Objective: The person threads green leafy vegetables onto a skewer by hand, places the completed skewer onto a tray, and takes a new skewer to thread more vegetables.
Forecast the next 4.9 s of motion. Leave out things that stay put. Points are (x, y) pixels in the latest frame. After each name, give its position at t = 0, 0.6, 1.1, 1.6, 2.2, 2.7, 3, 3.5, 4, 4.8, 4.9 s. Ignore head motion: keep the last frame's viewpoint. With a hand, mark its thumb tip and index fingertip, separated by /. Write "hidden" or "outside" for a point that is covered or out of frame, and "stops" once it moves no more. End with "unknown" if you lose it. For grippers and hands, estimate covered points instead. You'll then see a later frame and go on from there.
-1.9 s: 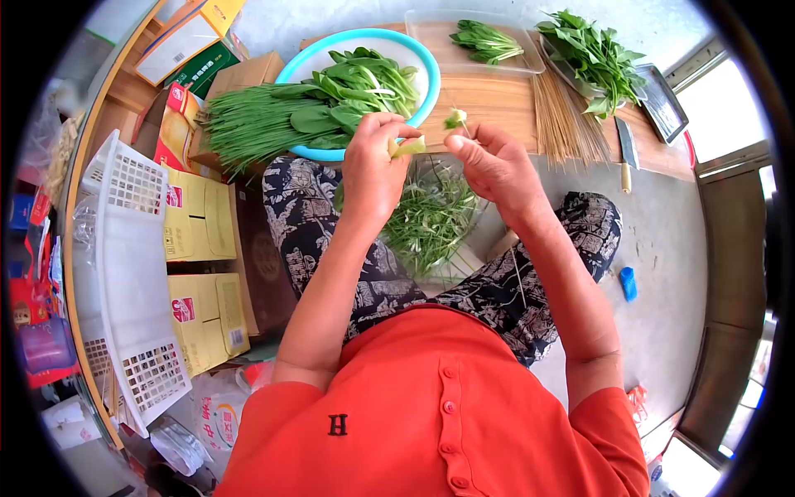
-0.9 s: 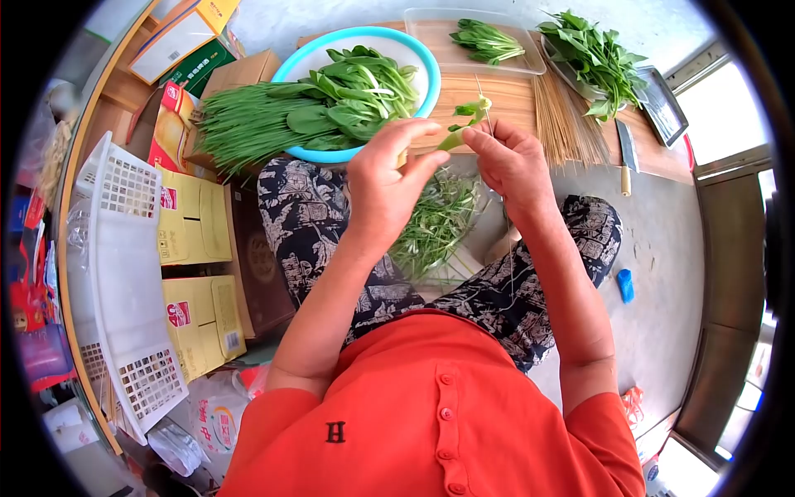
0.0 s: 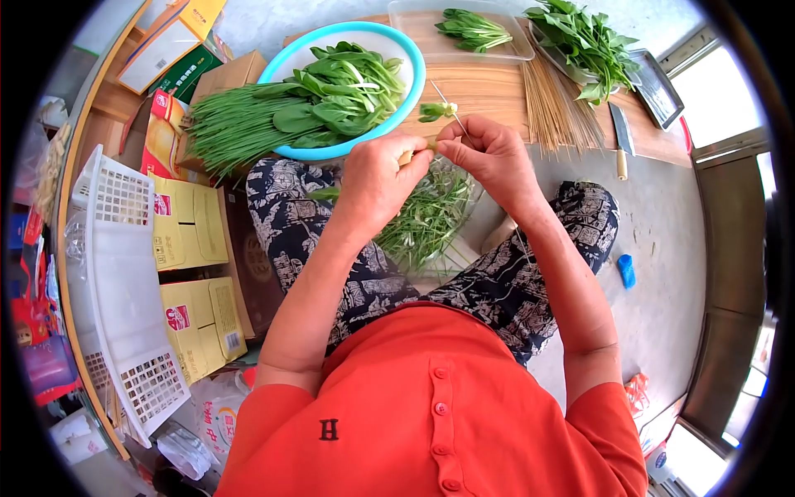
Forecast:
thin skewer with threaded greens: (457, 121) (464, 136) (462, 138) (496, 125) (450, 164) (427, 159) (427, 160) (427, 156) (445, 133) (466, 117) (465, 114)
small handful of leafy greens: (407, 157) (409, 161) (409, 167) (418, 207) (385, 130) (373, 134) (372, 137) (370, 138) (372, 151) (421, 148) (428, 130)
left hand: (423, 156)/(422, 149) (436, 169)/(438, 164) (440, 171)/(441, 169) (439, 169)/(447, 175) (392, 131)/(388, 123) (393, 128)/(385, 124) (393, 130)/(386, 124) (393, 130)/(385, 125) (400, 145)/(401, 133) (422, 153)/(430, 130) (421, 144)/(419, 122)
right hand: (440, 145)/(443, 145) (453, 153)/(453, 163) (449, 162)/(453, 166) (494, 139)/(491, 151) (458, 179)/(444, 185) (439, 171)/(425, 180) (438, 170)/(424, 181) (439, 169)/(424, 180) (446, 145)/(436, 158) (447, 132)/(447, 139) (456, 131)/(450, 140)

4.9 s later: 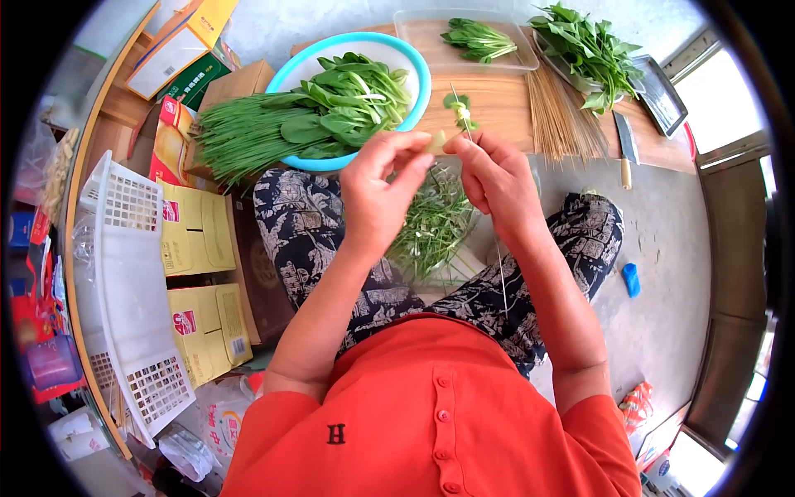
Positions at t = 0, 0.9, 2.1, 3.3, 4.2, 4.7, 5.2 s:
thin skewer with threaded greens: (468, 129) (428, 151) (432, 129) (495, 160) (511, 149) stops
small handful of leafy greens: (432, 145) (392, 107) (399, 127) hidden hidden hidden hidden
handful of pale-stemmed leafy greens: hidden hidden hidden hidden (372, 91) (385, 90) (363, 57)
left hand: (426, 159)/(423, 137) (384, 110)/(378, 95) (387, 103)/(409, 85) (380, 121)/(383, 116) (364, 87)/(369, 84) (399, 79)/(401, 79) (376, 54)/(373, 49)
right hand: (459, 146)/(453, 156) (443, 168)/(424, 179) (452, 140)/(424, 160) (504, 163)/(490, 173) (519, 154)/(505, 163) stops

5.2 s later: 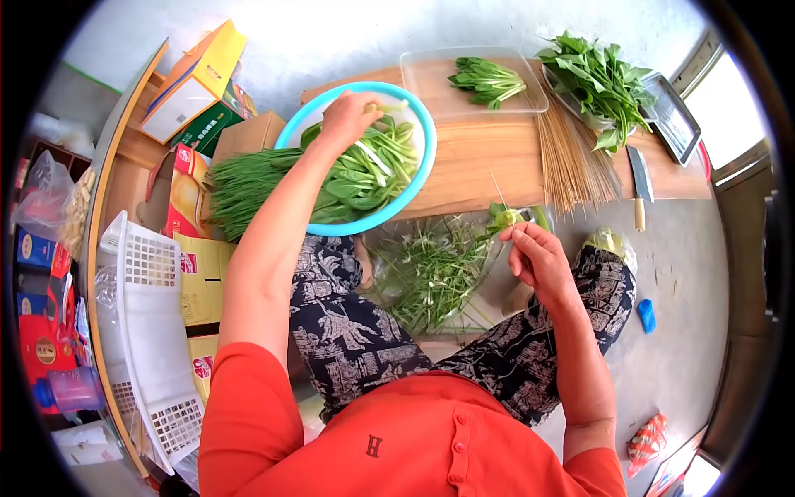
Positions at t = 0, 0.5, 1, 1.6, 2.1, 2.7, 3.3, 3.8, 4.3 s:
thin skewer with threaded greens: (512, 222) (506, 202) (463, 171) (459, 188) (463, 185) (454, 201) (447, 246) (432, 272) (428, 272)
handful of pale-stemmed leafy greens: (365, 117) (347, 153) (419, 253) (427, 267) (437, 250) (434, 266) (379, 257) (374, 260) (374, 265)
left hand: (378, 114)/(375, 107) (339, 105)/(353, 100) (430, 218)/(440, 204) (436, 222)/(449, 217) (432, 218)/(439, 209) (442, 227)/(436, 216) (362, 200)/(375, 187) (351, 208)/(372, 198) (354, 213)/(374, 198)
right hand: (517, 231)/(504, 239) (510, 212)/(497, 217) (455, 179)/(455, 186) (444, 203)/(451, 207) (451, 207)/(458, 204) (446, 215)/(450, 221) (458, 265)/(440, 265) (448, 291)/(430, 294) (446, 292)/(431, 295)

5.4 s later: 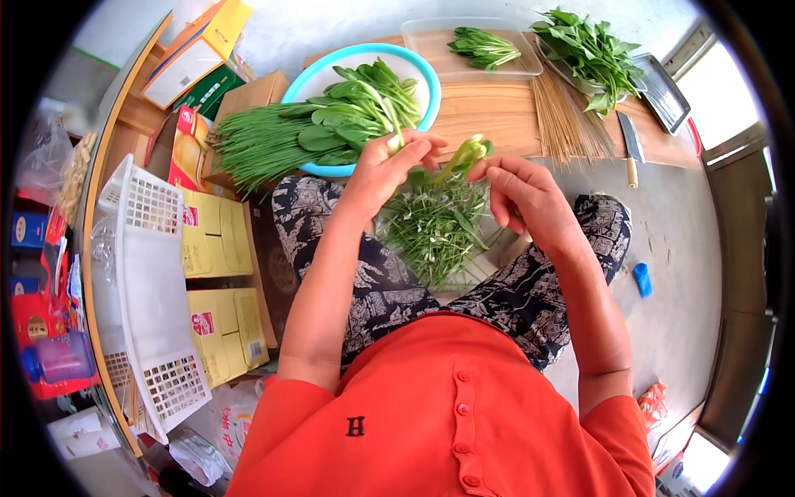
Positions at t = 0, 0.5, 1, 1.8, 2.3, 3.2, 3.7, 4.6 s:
thin skewer with threaded greens: (484, 158) (496, 140) (504, 141) (586, 132) (604, 126) (564, 134) (504, 131) (454, 186)
handful of pale-stemmed leafy greens: (397, 144) (461, 189) (450, 197) (412, 216) (457, 222) (501, 198) (450, 245) (389, 185)
left hand: (430, 144)/(442, 147) (479, 203)/(484, 205) (463, 175)/(475, 187) (445, 220)/(446, 221) (463, 239)/(460, 239) (469, 187)/(490, 197) (450, 211)/(461, 209) (364, 128)/(376, 119)
right hand: (494, 171)/(475, 182) (488, 154)/(487, 159) (492, 152)/(492, 155) (589, 138)/(574, 134) (603, 130)/(587, 128) (562, 137)/(548, 133) (495, 149)/(495, 154) (471, 198)/(449, 206)

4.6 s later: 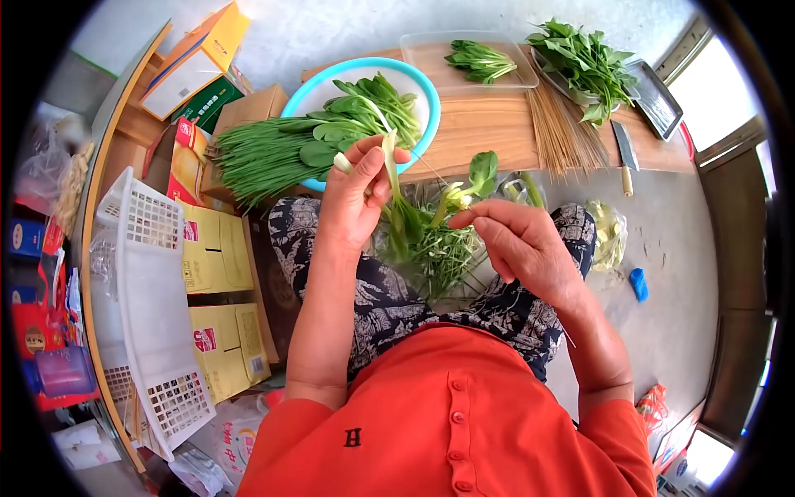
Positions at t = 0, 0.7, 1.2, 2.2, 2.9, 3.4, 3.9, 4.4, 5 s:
thin skewer with threaded greens: (463, 206) (456, 204) (450, 206) (484, 162) (477, 149) (463, 193) (454, 194) stops
handful of pale-stemmed leafy greens: (397, 205) (403, 205) (399, 205) (395, 171) (448, 176) (404, 165) (405, 170) stops
left hand: (374, 149)/(384, 138) (385, 153)/(396, 142) (381, 156)/(391, 144) (433, 186)/(423, 173) (445, 184)/(443, 171) (403, 134)/(395, 125) stops
right hand: (480, 218)/(458, 226) (477, 223)/(456, 233) (474, 226)/(451, 232) (481, 181)/(472, 192) (473, 170)/(470, 177) (479, 214)/(462, 225) (470, 215)/(454, 224) stops

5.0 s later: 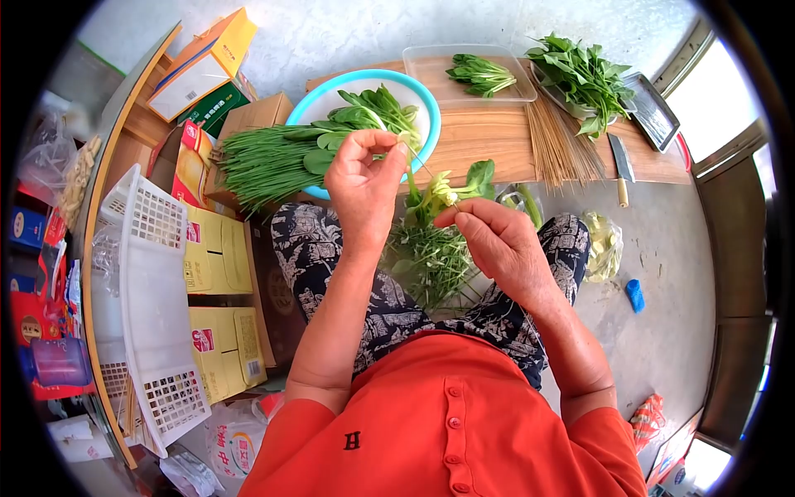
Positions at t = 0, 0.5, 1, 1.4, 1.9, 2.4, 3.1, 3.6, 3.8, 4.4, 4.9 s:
thin skewer with threaded greens: (448, 199) (447, 199) (452, 197) (469, 186) (478, 199) (498, 228) (522, 215) (517, 212) (513, 210) (506, 136) (497, 146)
handful of pale-stemmed leafy greens: (411, 179) (410, 179) (412, 181) (418, 188) (430, 210) hidden hidden hidden hidden hidden hidden
bunch of leafy green stalks: hidden hidden hidden hidden hidden (389, 113) (389, 113) (379, 113) (373, 78) (443, 202) (403, 212)
left hand: (403, 147)/(393, 138) (403, 147)/(392, 138) (410, 152)/(403, 143) (421, 153)/(430, 142) (447, 179)/(470, 169) (408, 164)/(414, 161) (401, 125)/(409, 128) (395, 116)/(395, 112) (384, 77)/(383, 77) (452, 165)/(463, 175) (370, 161)/(381, 161)
right hand: (462, 220)/(448, 227) (461, 218)/(447, 226) (464, 215)/(449, 225) (484, 195)/(459, 216) (493, 204)/(469, 227) (510, 234)/(494, 252) (529, 221)/(515, 233) (523, 218)/(509, 230) (519, 217)/(505, 230) (504, 147)/(492, 152) (482, 161)/(487, 173)

